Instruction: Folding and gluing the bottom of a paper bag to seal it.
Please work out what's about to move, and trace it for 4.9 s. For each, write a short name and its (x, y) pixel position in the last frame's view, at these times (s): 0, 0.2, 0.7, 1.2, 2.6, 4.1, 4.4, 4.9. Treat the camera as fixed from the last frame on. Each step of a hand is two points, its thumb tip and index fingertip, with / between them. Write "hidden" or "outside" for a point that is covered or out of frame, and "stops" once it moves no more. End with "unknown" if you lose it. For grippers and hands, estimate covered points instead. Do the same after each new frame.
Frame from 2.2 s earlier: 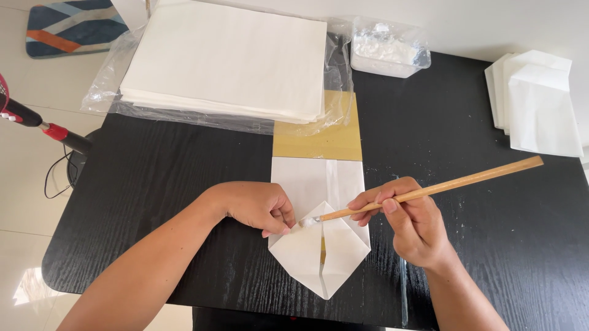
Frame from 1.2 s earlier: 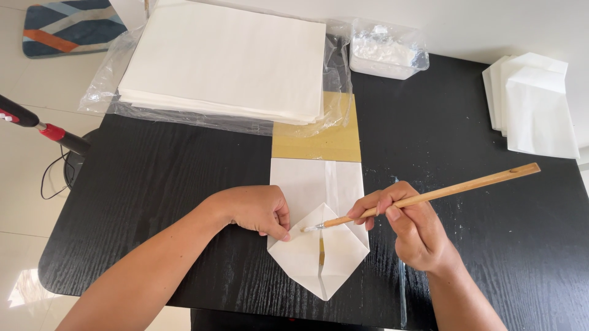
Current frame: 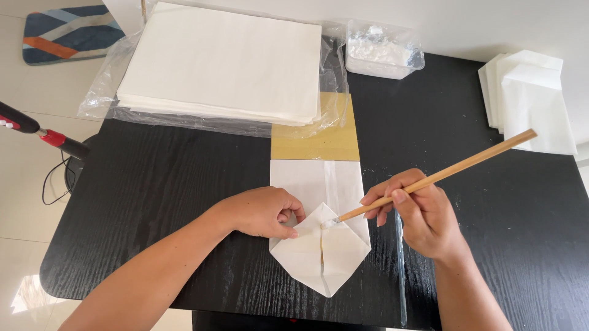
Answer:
long wooden glue brush: (430, 179) (429, 182) (437, 181) (448, 181) (457, 208) (449, 219) (457, 217) (461, 208)
right hand: (398, 189)/(387, 200) (396, 191)/(386, 200) (401, 191)/(390, 203) (413, 192)/(400, 202) (402, 210)/(390, 216) (395, 213)/(388, 210) (407, 212)/(396, 209) (409, 205)/(401, 204)

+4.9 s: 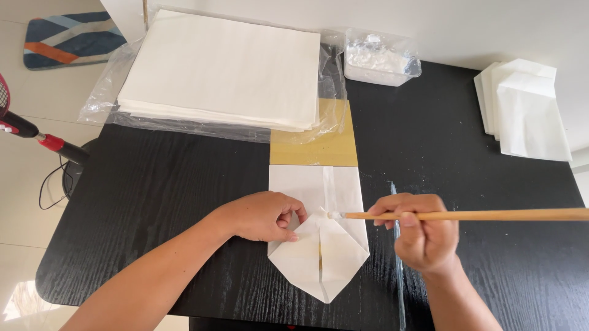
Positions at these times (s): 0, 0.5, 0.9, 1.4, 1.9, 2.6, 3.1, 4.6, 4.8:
long wooden glue brush: (458, 215) (450, 222) (443, 219) (454, 222) (445, 221) (436, 213) (413, 209) (402, 197) (408, 194)
left hand: (294, 238)/(300, 231) (295, 238)/(305, 230) (295, 239)/(305, 229) (294, 239)/(306, 229) (295, 239)/(298, 229) (294, 240)/(290, 227) (291, 246)/(281, 228) stops
right hand: (408, 212)/(399, 211) (395, 221)/(380, 224) (392, 219)/(378, 225) (398, 222)/(388, 228) (398, 221)/(388, 220) (393, 215)/(384, 216) (374, 214)/(368, 215) (376, 200)/(363, 210) (381, 200)/(371, 210)

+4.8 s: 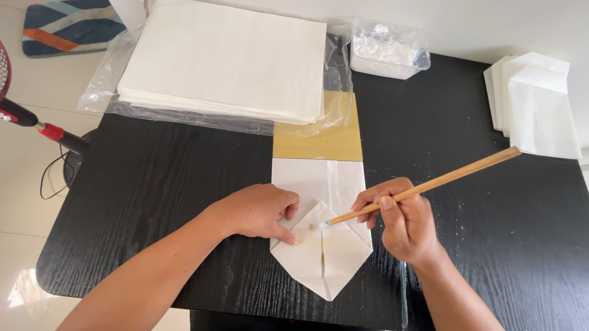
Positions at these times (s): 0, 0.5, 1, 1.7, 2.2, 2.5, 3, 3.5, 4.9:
long wooden glue brush: (416, 189) (438, 179) (437, 188) (459, 184) (440, 185) (448, 186) (436, 186) (503, 165) (433, 81)
right hand: (388, 195)/(377, 205) (408, 187)/(396, 200) (406, 188)/(388, 198) (424, 188)/(408, 200) (407, 188)/(392, 197) (412, 185)/(394, 197) (402, 185)/(387, 194) (509, 158)/(497, 165) (394, 158)/(390, 152)

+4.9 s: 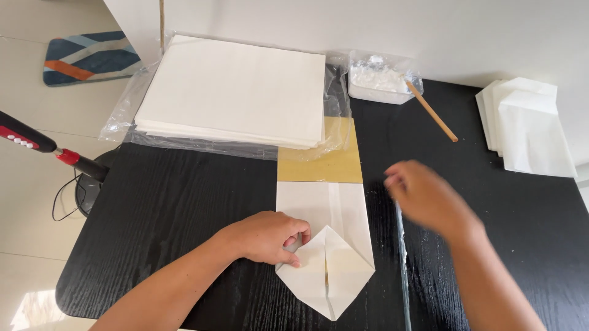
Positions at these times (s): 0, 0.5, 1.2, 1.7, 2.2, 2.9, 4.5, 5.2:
long wooden glue brush: (426, 106) (426, 106) (426, 106) (426, 106) (426, 106) (426, 106) (486, 85) (479, 298)
white paper bag: (324, 246) (322, 247) (322, 246) (323, 253) (321, 254) (321, 252) hidden (322, 262)
left hand: (294, 267)/(300, 247) (295, 268)/(300, 251) (308, 293)/(325, 262) outside/(326, 273) (319, 299)/(310, 294) (322, 289)/(320, 261) unknown
right hand: (392, 181)/(389, 174) (342, 261)/(334, 235) (360, 271)/(333, 262) (355, 307)/(327, 275) (327, 309)/(324, 281) (416, 121)/(439, 102) (500, 74)/(475, 87) (443, 304)/(440, 300)

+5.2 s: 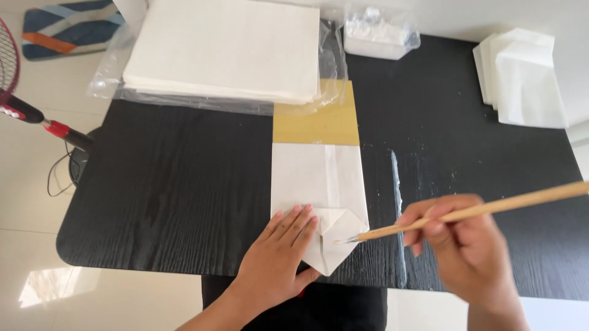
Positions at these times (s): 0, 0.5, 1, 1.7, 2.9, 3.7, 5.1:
long wooden glue brush: (467, 212) (424, 226) (436, 241) (460, 270) (460, 268) (403, 213) (469, 226)
left hand: (319, 270)/(316, 218) (321, 270)/(320, 221) (321, 272)/(320, 221) (320, 272)/(319, 222) (315, 268)/(310, 221) (315, 268)/(305, 215) (316, 271)/(304, 215)
right hand: (434, 219)/(430, 216) (380, 240)/(379, 240) (389, 257)/(386, 258) (428, 268)/(428, 265) (432, 269)/(426, 268) (388, 217)/(385, 220) (437, 228)/(436, 230)

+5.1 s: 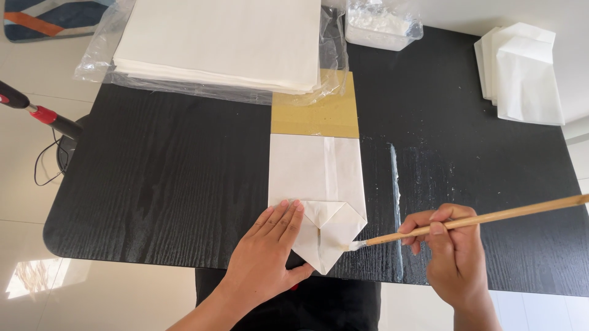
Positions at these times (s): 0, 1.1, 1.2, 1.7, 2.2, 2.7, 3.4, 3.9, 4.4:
long wooden glue brush: (469, 222) (434, 230) (424, 229) (437, 235) (426, 232) (425, 234) (456, 248) (455, 247) (449, 252)
left hand: (312, 264)/(301, 208) (325, 282)/(303, 210) (326, 281)/(303, 210) (326, 281)/(303, 209) (325, 281)/(303, 209) (325, 281)/(302, 210) (324, 281)/(303, 211) (322, 280)/(303, 210) (315, 278)/(303, 212)
right hand: (436, 223)/(435, 225) (403, 232)/(402, 233) (397, 233)/(394, 233) (405, 239)/(401, 239) (398, 236)/(395, 236) (398, 235)/(395, 235) (415, 250)/(414, 251) (416, 249)/(413, 250) (416, 254)/(413, 254)

